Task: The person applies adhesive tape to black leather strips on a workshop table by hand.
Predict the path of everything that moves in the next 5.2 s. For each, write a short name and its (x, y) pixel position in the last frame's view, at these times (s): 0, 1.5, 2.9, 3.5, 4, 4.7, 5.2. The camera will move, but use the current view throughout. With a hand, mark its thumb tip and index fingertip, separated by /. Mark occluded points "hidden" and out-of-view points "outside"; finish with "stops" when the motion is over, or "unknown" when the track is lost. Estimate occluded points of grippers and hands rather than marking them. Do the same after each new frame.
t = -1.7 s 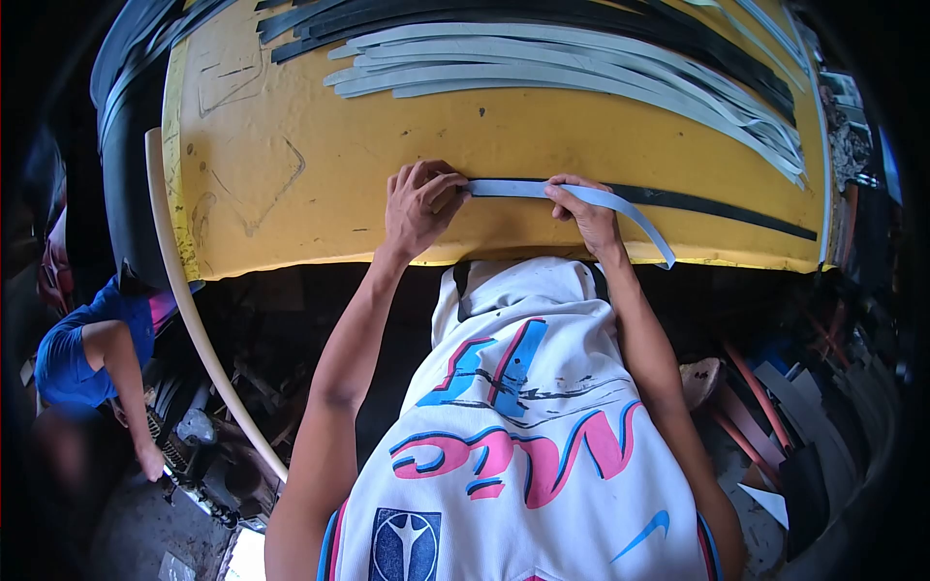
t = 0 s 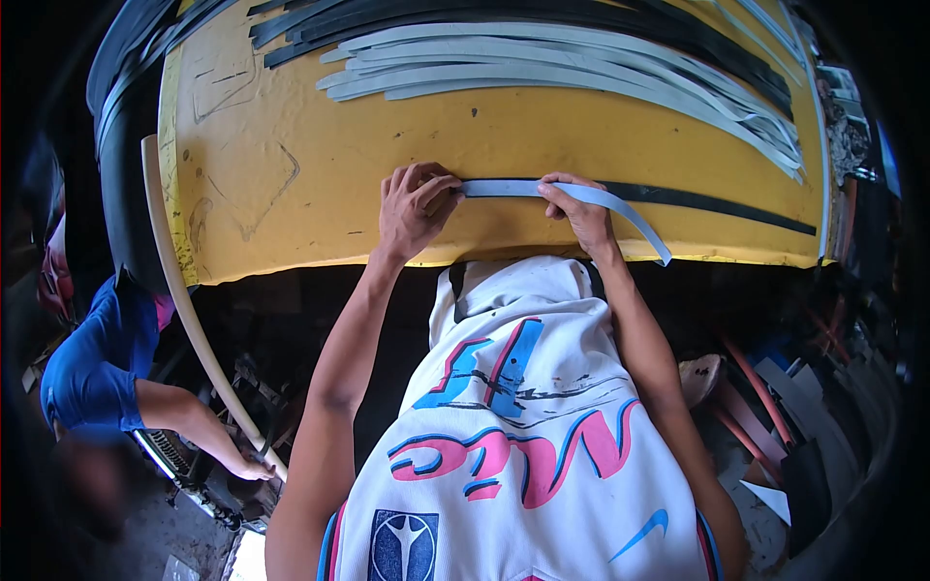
left hand: (458, 198)/(457, 183) (449, 196)/(453, 182) (412, 188)/(422, 167) (420, 189)/(424, 168) (462, 198)/(465, 178) (467, 200)/(472, 180) (513, 227)/(505, 183)

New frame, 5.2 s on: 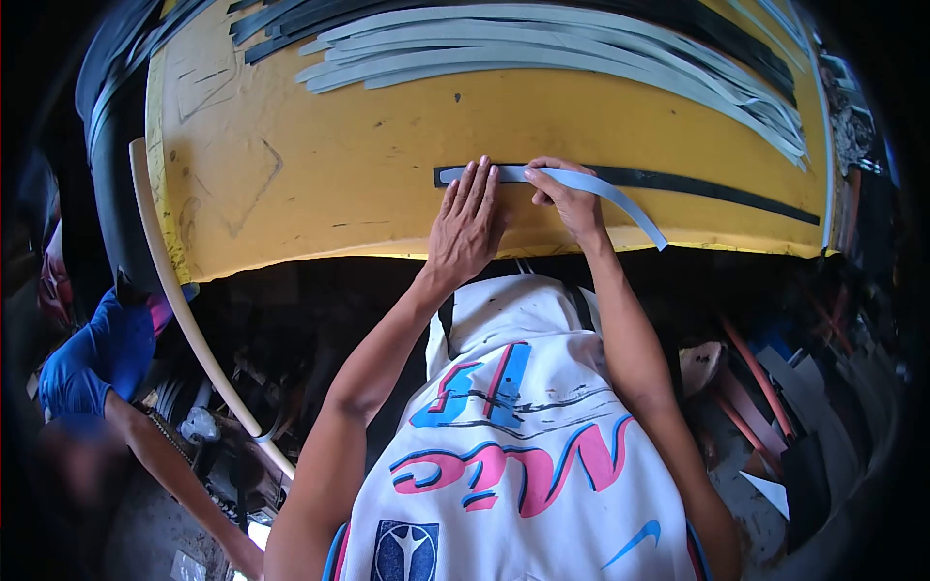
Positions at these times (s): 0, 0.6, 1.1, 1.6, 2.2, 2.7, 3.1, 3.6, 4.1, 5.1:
light grey tape strip: (586, 183) (593, 175) (601, 178) (604, 179) (603, 174) (607, 170) (610, 170) (612, 170) (617, 171) (619, 173)
left hand: (503, 216)/(494, 170) (511, 216)/(489, 167) (485, 197)/(479, 158) (487, 186)/(488, 166) (488, 183)/(490, 165) (518, 175)/(517, 156) (523, 175)/(524, 158) stops
right hand: (531, 172)/(529, 168) (631, 174)/(622, 162) (660, 184)/(659, 172) (642, 187)/(649, 180) (636, 179)/(643, 172) (637, 177)/(643, 172) (634, 175)/(640, 171) (631, 174)/(636, 169) stops

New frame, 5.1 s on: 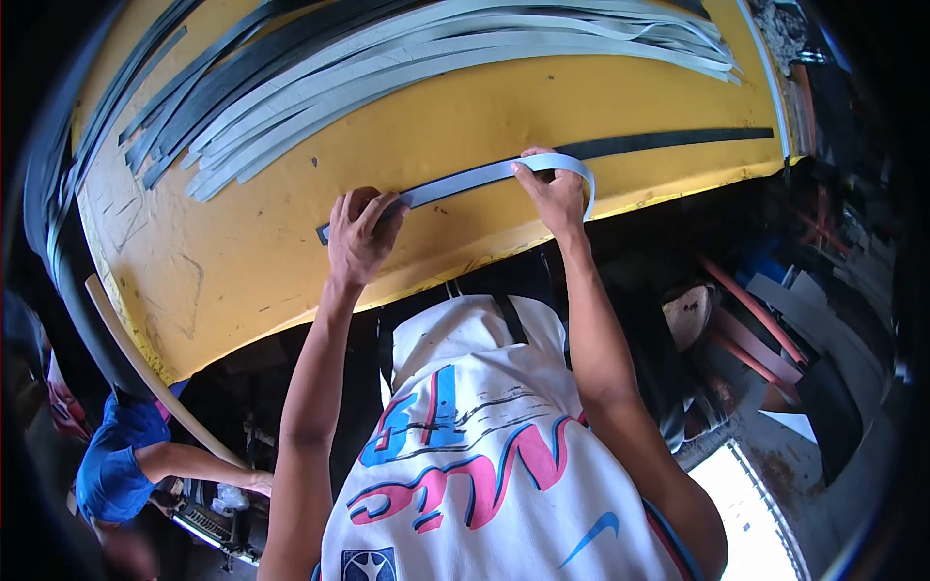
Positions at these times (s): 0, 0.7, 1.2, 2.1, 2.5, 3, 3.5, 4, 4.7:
light grey tape strip: (503, 170) (502, 171) (510, 169) (548, 164) (592, 159) (577, 154) (574, 152) stops
left hand: (401, 212)/(395, 196) (511, 217)/(498, 170) (387, 256)/(345, 222) (518, 206)/(481, 157) (515, 203)/(482, 155) (523, 176)/(520, 153) stops
right hand: (514, 168)/(523, 160) (509, 167)/(525, 156) (508, 165)/(524, 157) (662, 152)/(644, 135) (720, 154)/(711, 140) (713, 158)/(708, 156) (691, 142)/(690, 138) (680, 138)/(681, 134) (679, 141)/(680, 137)

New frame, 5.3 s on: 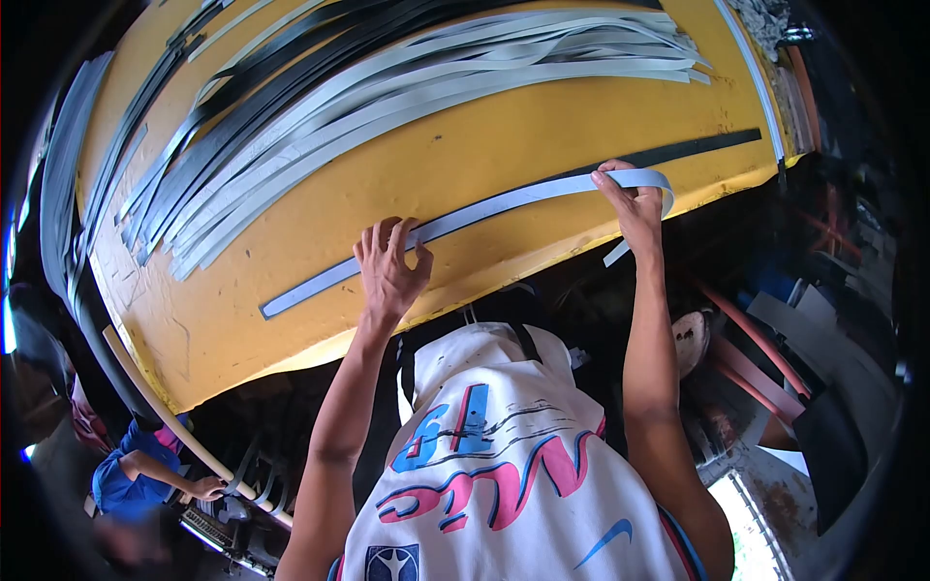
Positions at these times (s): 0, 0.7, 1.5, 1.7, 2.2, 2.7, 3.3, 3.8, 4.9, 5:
light grey tape strip: (462, 216) (478, 212) (485, 209) (486, 208) (488, 208) (489, 206) (494, 205) (492, 206) (474, 212) (484, 208)
left hand: (417, 247)/(415, 224) (482, 221)/(477, 204) (480, 221)/(478, 206) (481, 222)/(484, 203) (479, 223)/(495, 205) (479, 221)/(495, 204) (479, 221)/(495, 203) (479, 221)/(495, 204) (432, 270)/(400, 234) (397, 280)/(359, 252)

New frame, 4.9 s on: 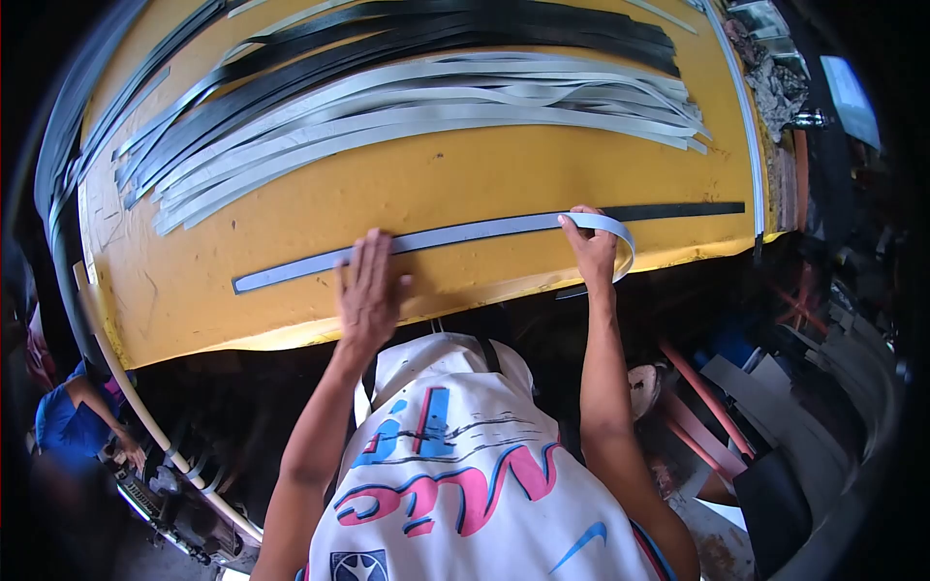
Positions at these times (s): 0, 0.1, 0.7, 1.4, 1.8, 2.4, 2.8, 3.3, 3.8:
light grey tape strip: (458, 232) (468, 231) (519, 225) (553, 223) (580, 217) stops
left hand: (406, 279)/(384, 239) (372, 282)/(342, 247) (575, 257)/(557, 209) (564, 248)/(554, 208) (578, 229)/(581, 206) (579, 228)/(583, 212) stops
right hand: (562, 219)/(572, 214) (562, 219)/(571, 215) (589, 225)/(585, 210) (719, 231)/(717, 222) (713, 238)/(714, 229) (703, 226)/(703, 219) (700, 225)/(700, 218) (694, 222)/(694, 215) (688, 214)/(688, 209)

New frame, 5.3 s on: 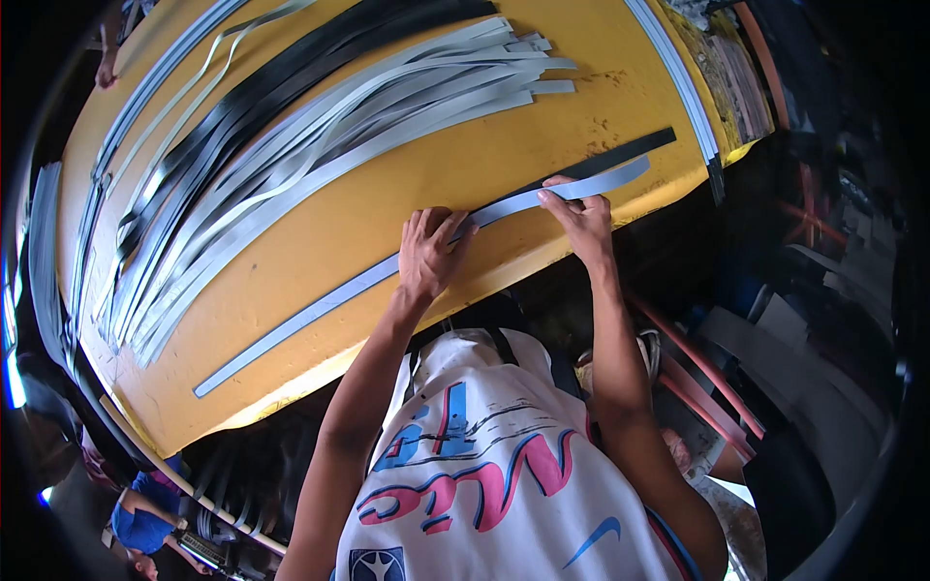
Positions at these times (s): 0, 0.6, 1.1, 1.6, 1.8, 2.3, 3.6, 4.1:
light grey tape strip: (398, 261) (406, 258) (410, 256) (413, 254) (414, 254) (413, 253) (368, 278) (427, 247)

